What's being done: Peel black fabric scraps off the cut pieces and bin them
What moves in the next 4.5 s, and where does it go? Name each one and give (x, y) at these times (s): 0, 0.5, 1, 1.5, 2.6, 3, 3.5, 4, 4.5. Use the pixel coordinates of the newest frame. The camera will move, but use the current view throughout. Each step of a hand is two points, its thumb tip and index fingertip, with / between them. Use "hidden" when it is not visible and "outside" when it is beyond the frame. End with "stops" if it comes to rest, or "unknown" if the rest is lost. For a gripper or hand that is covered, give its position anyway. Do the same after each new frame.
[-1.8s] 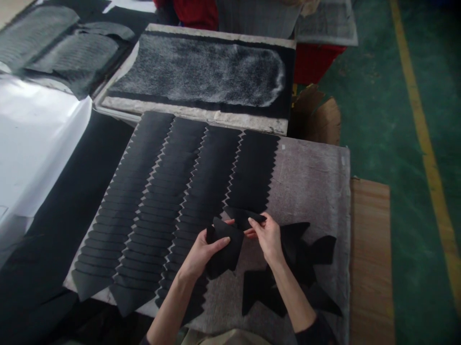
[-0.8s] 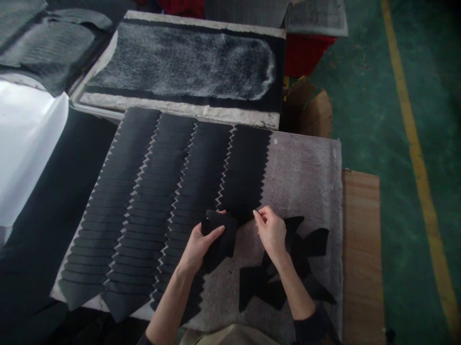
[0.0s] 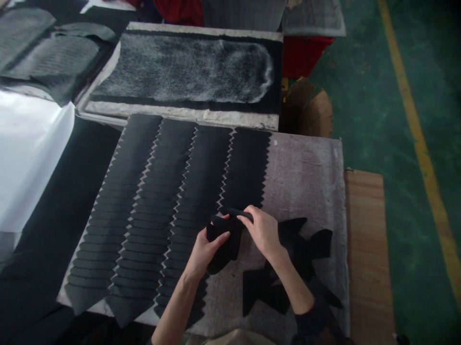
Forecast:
stack of black fabric pieces: (224, 244) (222, 243) (221, 244) (222, 243) (222, 241) (221, 240) (222, 245) (215, 282) (213, 282)
left hand: (229, 232)/(224, 215) (225, 231)/(222, 215) (223, 230)/(219, 215) (224, 229)/(220, 214) (224, 225)/(220, 215) (224, 226)/(220, 215) (226, 230)/(224, 226) (235, 266)/(233, 257) (233, 262)/(233, 256)
right hand: (243, 215)/(246, 217) (241, 212)/(242, 216) (240, 211)/(242, 215) (241, 211)/(243, 214) (256, 210)/(259, 212) (256, 209)/(260, 211) (260, 213)/(262, 210) (242, 236)/(250, 237) (248, 230)/(254, 232)

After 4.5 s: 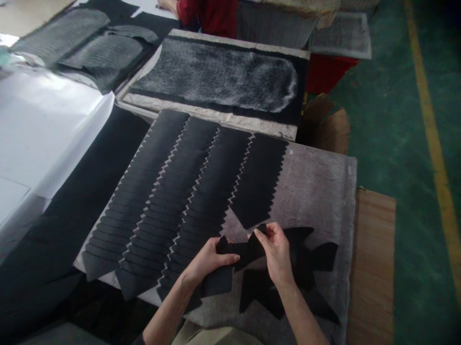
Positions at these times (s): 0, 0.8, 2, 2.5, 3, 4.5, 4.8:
stack of black fabric pieces: (220, 271) (207, 251) (221, 254) (223, 254) (223, 253) (208, 263) (213, 265)
black fabric piece: (249, 250) (247, 225) (245, 222) (249, 222) (248, 221) hidden hidden
left hand: (240, 257)/(239, 251) (217, 235)/(213, 236) (236, 237)/(230, 214) (236, 236)/(230, 215) (236, 235)/(230, 215) (222, 242)/(223, 238) (229, 245)/(229, 241)
right hand: (258, 229)/(263, 232) (255, 219)/(260, 222) (252, 218)/(256, 222) (262, 222)/(265, 231) (261, 221)/(267, 227) (248, 230)/(247, 232) (248, 228)/(249, 231)

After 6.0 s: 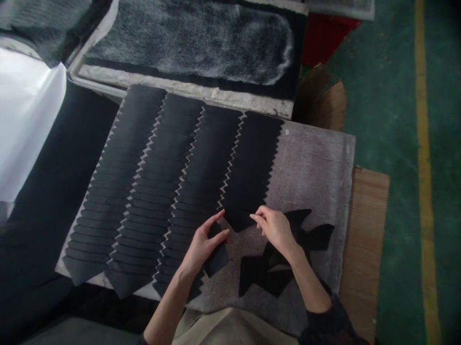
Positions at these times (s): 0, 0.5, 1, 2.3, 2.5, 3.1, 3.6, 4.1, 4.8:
stack of black fabric pieces: (216, 252) (217, 253) (218, 253) (221, 254) (220, 253) (204, 247) (217, 252) stops
black fabric piece: hidden hidden hidden (238, 244) (240, 248) (235, 230) (238, 230) stops
left hand: (227, 230)/(223, 211) (229, 230)/(223, 211) (228, 229)/(222, 211) (233, 252)/(231, 248) (230, 256)/(227, 253) (213, 237)/(210, 237) (225, 246)/(224, 223) stops
right hand: (252, 215)/(257, 223) (253, 214)/(257, 221) (254, 215)/(259, 221) (238, 248)/(243, 248) (235, 249)/(241, 246) (241, 228)/(248, 232) (242, 227)/(249, 232) (252, 225)/(253, 232) (253, 225)/(257, 235)

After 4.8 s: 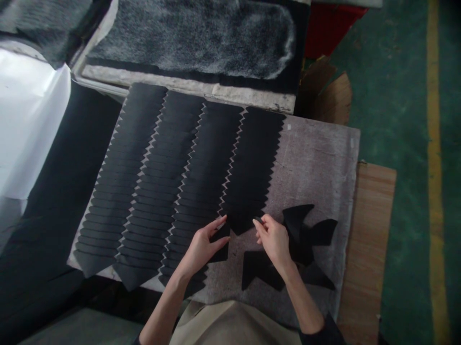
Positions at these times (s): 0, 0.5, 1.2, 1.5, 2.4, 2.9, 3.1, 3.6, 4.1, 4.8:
stack of black fabric pieces: (220, 244) (219, 243) (218, 243) (216, 248) (237, 228) (236, 228) (237, 228) stops
black fabric piece: (296, 220) (296, 220) (296, 220) (296, 220) (296, 220) (296, 220) (296, 220) (296, 220) (296, 220) (290, 242)
left hand: (229, 237)/(226, 216) (229, 237)/(226, 216) (227, 235)/(226, 216) (226, 241)/(226, 218) (224, 224)/(220, 222) (218, 237)/(224, 231) (221, 242)/(231, 229) (222, 244)/(235, 230) (230, 245)/(246, 230) (241, 255)/(244, 234)
right hand: (255, 221)/(260, 230) (256, 219)/(260, 228) (257, 217)/(262, 225) (257, 221)/(261, 218) (250, 228)/(253, 230) (248, 226)/(251, 228) (249, 225)/(252, 228) (253, 226)/(256, 234) (267, 234)/(267, 231) (291, 253)/(290, 253)

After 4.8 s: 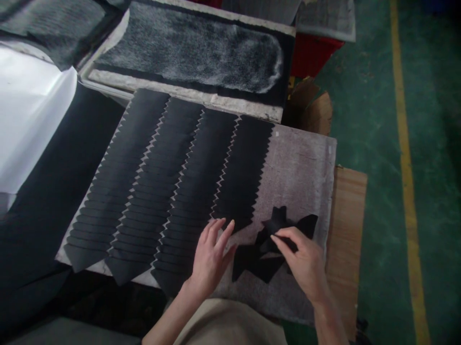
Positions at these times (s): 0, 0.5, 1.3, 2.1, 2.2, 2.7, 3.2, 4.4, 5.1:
black fabric piece: (276, 233) (230, 248) (226, 232) (225, 230) (225, 230) (227, 229) (229, 229) (229, 226) (231, 230)
left hand: (232, 244)/(235, 224) (226, 243)/(220, 247) (219, 231)/(217, 241) (214, 228)/(213, 230) (214, 228)/(213, 230) (216, 242)/(222, 232) (217, 243)/(225, 229) (226, 242)/(236, 228) (228, 242)/(231, 229)
right hand: (275, 238)/(275, 239) (240, 243)/(241, 250) (237, 228)/(235, 230) (237, 227)/(236, 231) (237, 227)/(236, 230) (237, 226)/(236, 229) (238, 224)/(241, 229) (248, 226)/(251, 230) (286, 237)/(288, 238)

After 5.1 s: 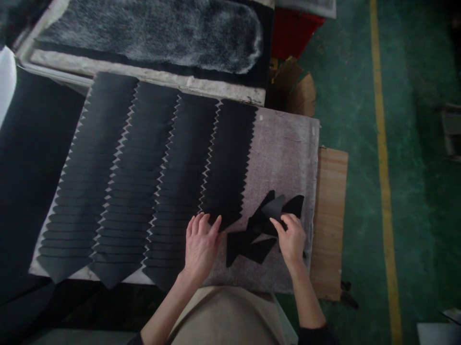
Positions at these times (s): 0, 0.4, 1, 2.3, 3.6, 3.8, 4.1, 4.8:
black fabric piece: (273, 212) (222, 251) (216, 227) (219, 225) (221, 225) (221, 225) (221, 225) hidden
black fabric piece: (245, 247) (245, 247) (245, 247) (245, 247) (238, 247) (236, 247) (239, 246) (215, 238)
left hand: (219, 231)/(221, 218) (219, 241)/(218, 240) (205, 221)/(200, 232) (208, 242)/(215, 227) (212, 247)/(222, 232) (220, 257)/(230, 244) (227, 262)/(236, 253) (203, 234)/(202, 243)
right hand: (275, 219)/(278, 220) (230, 247)/(232, 253) (228, 223)/(231, 226) (230, 223)/(233, 224) (236, 261)/(235, 239) (238, 253)/(236, 238) (238, 258)/(238, 239) (226, 233)/(227, 237)

